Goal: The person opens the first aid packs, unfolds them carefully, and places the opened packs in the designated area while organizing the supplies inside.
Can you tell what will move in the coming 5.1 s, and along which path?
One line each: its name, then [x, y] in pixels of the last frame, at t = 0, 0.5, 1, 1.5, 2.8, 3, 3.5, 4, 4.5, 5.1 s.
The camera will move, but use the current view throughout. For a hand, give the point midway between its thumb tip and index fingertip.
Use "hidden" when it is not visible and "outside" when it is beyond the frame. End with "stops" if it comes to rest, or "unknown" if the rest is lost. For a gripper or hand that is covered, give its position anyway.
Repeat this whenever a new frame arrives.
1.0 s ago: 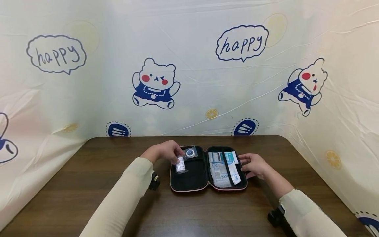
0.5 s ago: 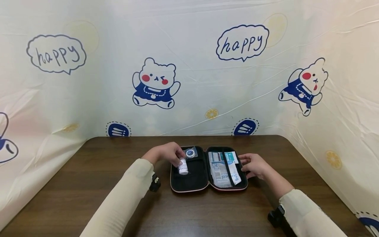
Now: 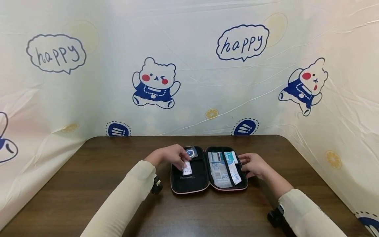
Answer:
wrapped white bandage roll: [187, 169] [194, 168] [196, 169] [194, 170] [192, 177] stops
left hand: [182, 165] [190, 164] [191, 166] [189, 166] [186, 167] [187, 168] [187, 162] [184, 152] [185, 148] [185, 151]

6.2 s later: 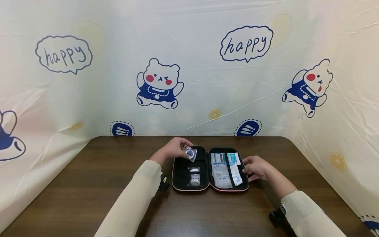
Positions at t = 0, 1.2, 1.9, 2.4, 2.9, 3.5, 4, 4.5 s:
wrapped blue tape roll: [189, 153] [184, 162] [182, 166] [184, 167] [183, 174] [185, 179] stops
left hand: [185, 152] [178, 157] [179, 162] [179, 164] [180, 169] [181, 172] [180, 174] [180, 170]

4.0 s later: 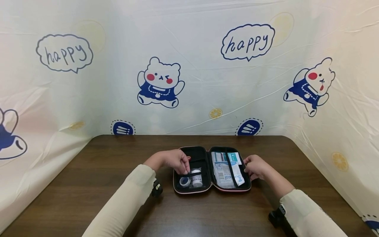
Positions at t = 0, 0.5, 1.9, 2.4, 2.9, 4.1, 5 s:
small red round tin: [189, 158] [189, 158] [189, 158] [189, 157] [189, 157] [190, 157] [198, 162]
left hand: [181, 173] [181, 169] [184, 155] [184, 157] [184, 158] [186, 159] [194, 163]

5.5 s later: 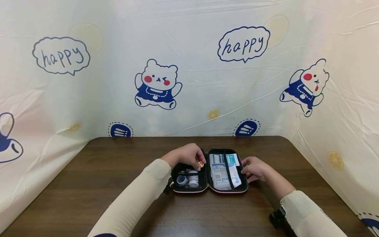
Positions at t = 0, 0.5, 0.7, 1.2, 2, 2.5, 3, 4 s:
small red round tin: [201, 165] [203, 167] [202, 167] [201, 170] [201, 172] [201, 177] [201, 179] [201, 180]

